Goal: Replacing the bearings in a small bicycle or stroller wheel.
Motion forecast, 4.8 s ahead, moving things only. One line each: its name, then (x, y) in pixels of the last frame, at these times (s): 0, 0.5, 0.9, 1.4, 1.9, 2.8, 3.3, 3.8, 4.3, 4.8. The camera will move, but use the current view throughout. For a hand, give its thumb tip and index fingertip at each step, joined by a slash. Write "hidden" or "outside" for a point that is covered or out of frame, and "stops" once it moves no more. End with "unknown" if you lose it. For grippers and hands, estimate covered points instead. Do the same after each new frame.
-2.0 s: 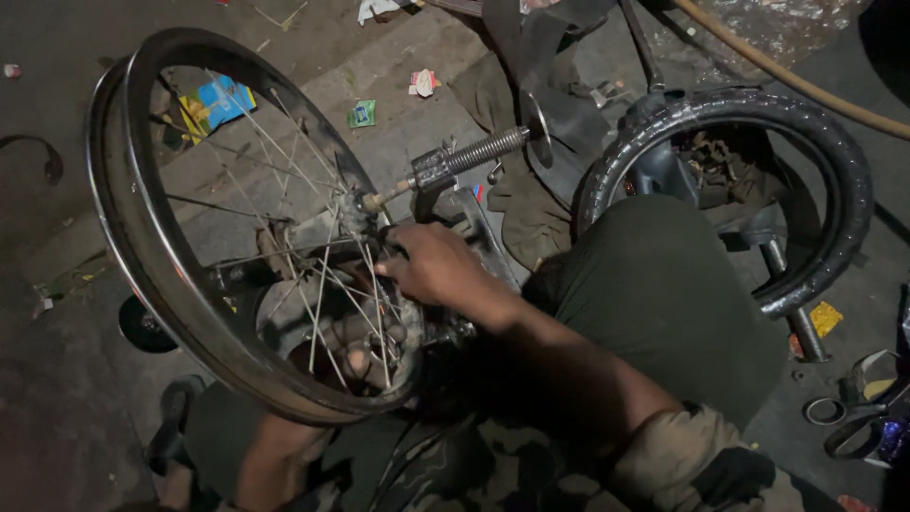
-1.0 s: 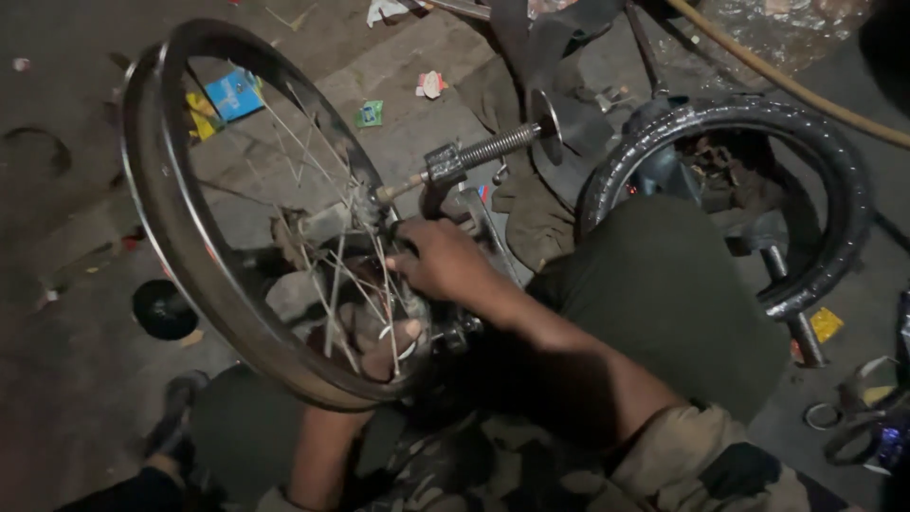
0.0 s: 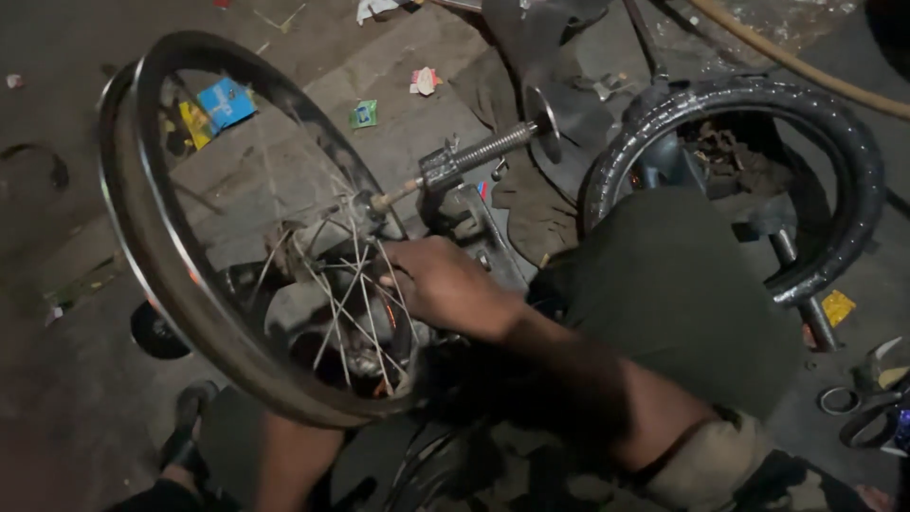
small spoked metal wheel: (276, 233) (268, 230) (265, 229) (265, 224) (263, 219) (268, 219) (265, 225) (261, 231) (268, 235) (271, 234)
round metal spoke wrench: (390, 348) (381, 359) (378, 362) (378, 359) (375, 356) (385, 357) hidden hidden hidden (354, 368)
left hand: (353, 400)/(336, 384) (373, 375)/(353, 331) (349, 364)/(348, 347) (345, 370)/(336, 342) (357, 365)/(335, 328) (367, 373)/(359, 330) (377, 369)/(367, 347) (405, 352)/(389, 333) (387, 400)/(378, 345) (330, 391)/(319, 374)
right hand: (381, 276)/(370, 260) (393, 283)/(380, 265) (395, 277)/(372, 259) (393, 273)/(380, 260) (391, 274)/(383, 261) (402, 278)/(391, 268) (394, 280)/(393, 268) (398, 269)/(398, 227) (383, 278)/(389, 238) (389, 268)/(395, 238)

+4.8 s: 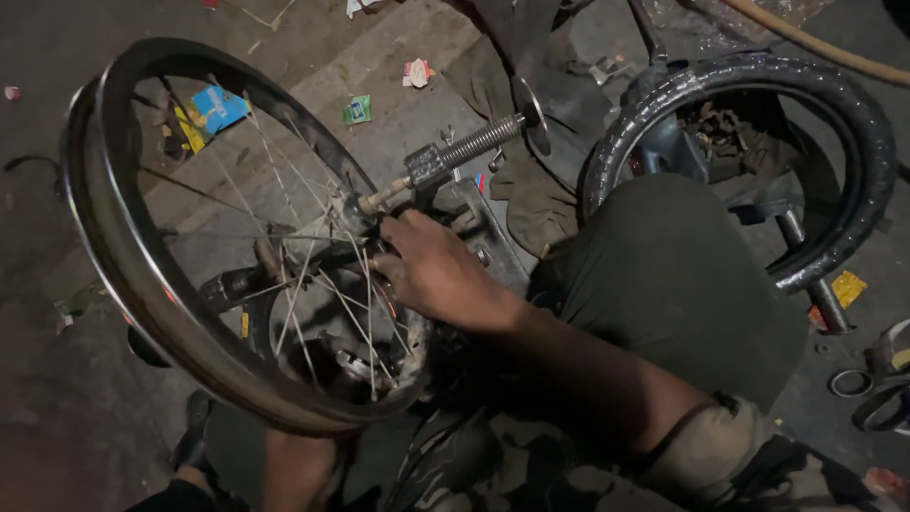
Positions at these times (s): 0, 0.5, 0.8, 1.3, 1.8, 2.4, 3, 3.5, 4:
small spoked metal wheel: (259, 238) (251, 237) (250, 233) (252, 237) (255, 238) (278, 224) (303, 230) (323, 202) (356, 186)
round metal spoke wrench: (354, 366) (382, 358) (372, 361) (379, 364) (363, 371) hidden hidden hidden hidden
left hand: (331, 389)/(320, 373) (370, 369)/(368, 338) (344, 380)/(339, 349) (354, 363)/(347, 340) (364, 390)/(368, 335) (371, 357)/(367, 321) (358, 337)/(365, 306) unknown
right hand: (381, 266)/(385, 236) (382, 267)/(382, 234) (380, 266)/(381, 227) (382, 266)/(381, 231) (370, 273)/(373, 231) (376, 262)/(386, 218) (395, 325)/(377, 290) (417, 297)/(405, 261) (444, 282)/(430, 249)

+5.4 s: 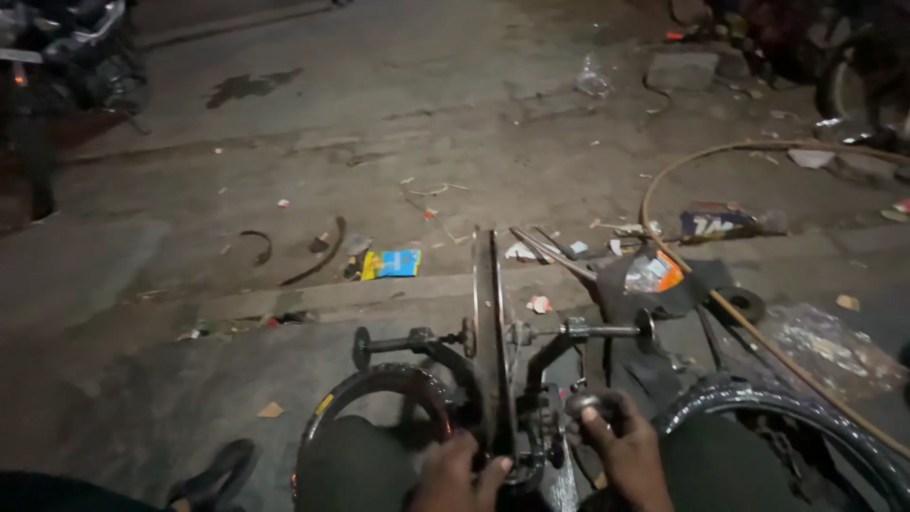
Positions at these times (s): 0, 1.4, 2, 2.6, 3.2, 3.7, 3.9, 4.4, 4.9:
small spoked metal wheel: (492, 341) (505, 311) (483, 305) (496, 318) (502, 328) (479, 317) stops
round metal spoke wrench: (586, 407) (601, 379) (603, 377) (609, 385) (615, 392) (584, 381) stops
left hand: (501, 465)/(479, 452) (485, 366)/(472, 369) (465, 443)/(450, 430) (461, 399)/(456, 383) (487, 384)/(474, 366) (464, 385)/(457, 365) (461, 384)/(451, 362) (475, 393)/(456, 371) (475, 398)/(449, 369)
right hand: (587, 413)/(587, 402) (606, 385)/(597, 367) (600, 381)/(593, 362) (610, 390)/(597, 386) (627, 392)/(622, 382) (599, 386)/(591, 377) (591, 383)/(584, 366) stops

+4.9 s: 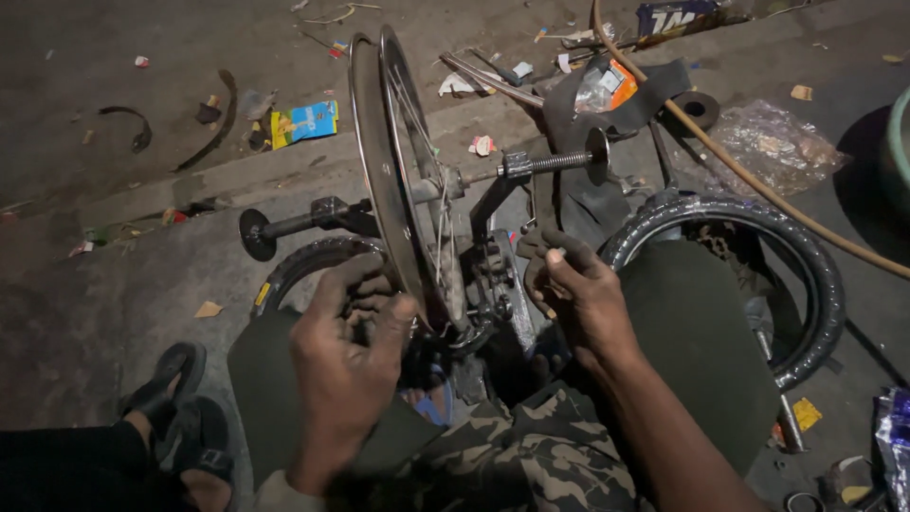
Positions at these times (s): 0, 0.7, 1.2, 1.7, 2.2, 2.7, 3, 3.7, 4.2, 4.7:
small spoked metal wheel: (409, 188) (405, 190) (403, 193) (400, 194) (384, 203) (391, 208) (390, 207) (382, 208) stops
round metal spoke wrench: (537, 249) (534, 250) (534, 252) (536, 253) (517, 276) (459, 314) (456, 316) (449, 343) (440, 335) (448, 320)
left hand: (411, 293)/(377, 263) (419, 314)/(392, 318) (412, 299)/(394, 299) (386, 304)/(398, 288) (421, 303)/(408, 286) (419, 311)/(431, 314) (422, 307)/(433, 298) (442, 322)/(440, 298) (429, 336)/(436, 309) (433, 320)/(439, 277)
right hand: (550, 252)/(543, 233) (544, 257)/(534, 237) (543, 259)/(531, 238) (543, 261)/(534, 241) (514, 288)/(518, 262) (459, 332)/(450, 295) (459, 320)/(449, 298) (452, 321)/(446, 304) (461, 301)/(457, 275) (464, 291)/(461, 275)

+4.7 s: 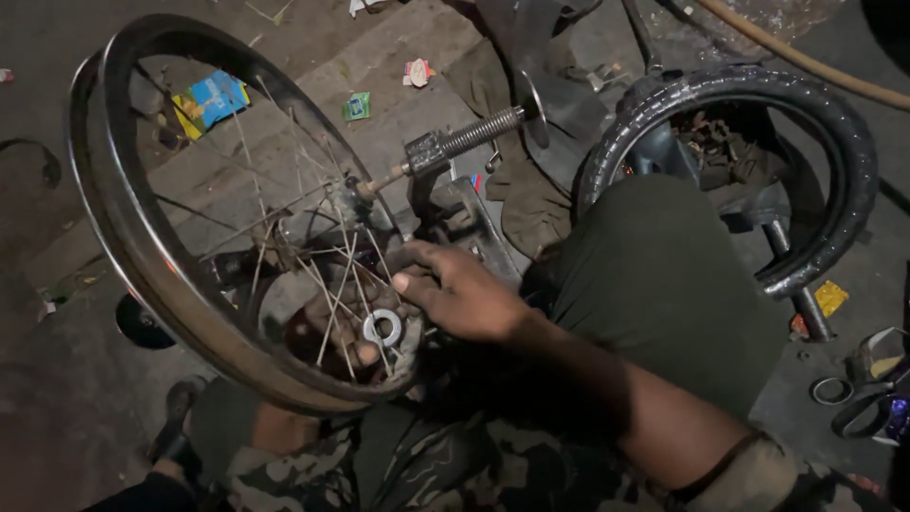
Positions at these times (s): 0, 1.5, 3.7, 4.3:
small spoked metal wheel: (259, 216) (261, 217) (319, 259) (291, 219)
left hand: (358, 339)/(366, 275) (362, 320)/(357, 296) (386, 363)/(384, 332) (362, 314)/(357, 318)
right hand: (400, 282)/(398, 258) (400, 332)/(394, 311) (390, 322)/(397, 288) (387, 325)/(383, 270)

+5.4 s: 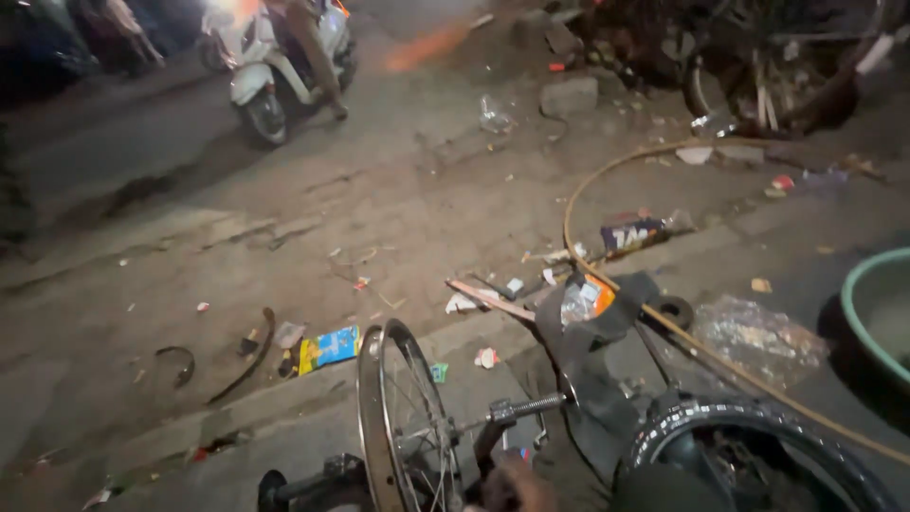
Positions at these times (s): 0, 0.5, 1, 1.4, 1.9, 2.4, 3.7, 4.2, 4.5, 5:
small spoked metal wheel: hidden hidden (415, 422) (411, 428) (389, 429) (388, 433) hidden hidden hidden (408, 417)
right hand: (483, 507)/(497, 485) (501, 470)/(548, 438) outside/(467, 484) (457, 496)/(469, 484) (454, 488)/(460, 464) (458, 484)/(464, 463) (531, 380)/(528, 357) unknown

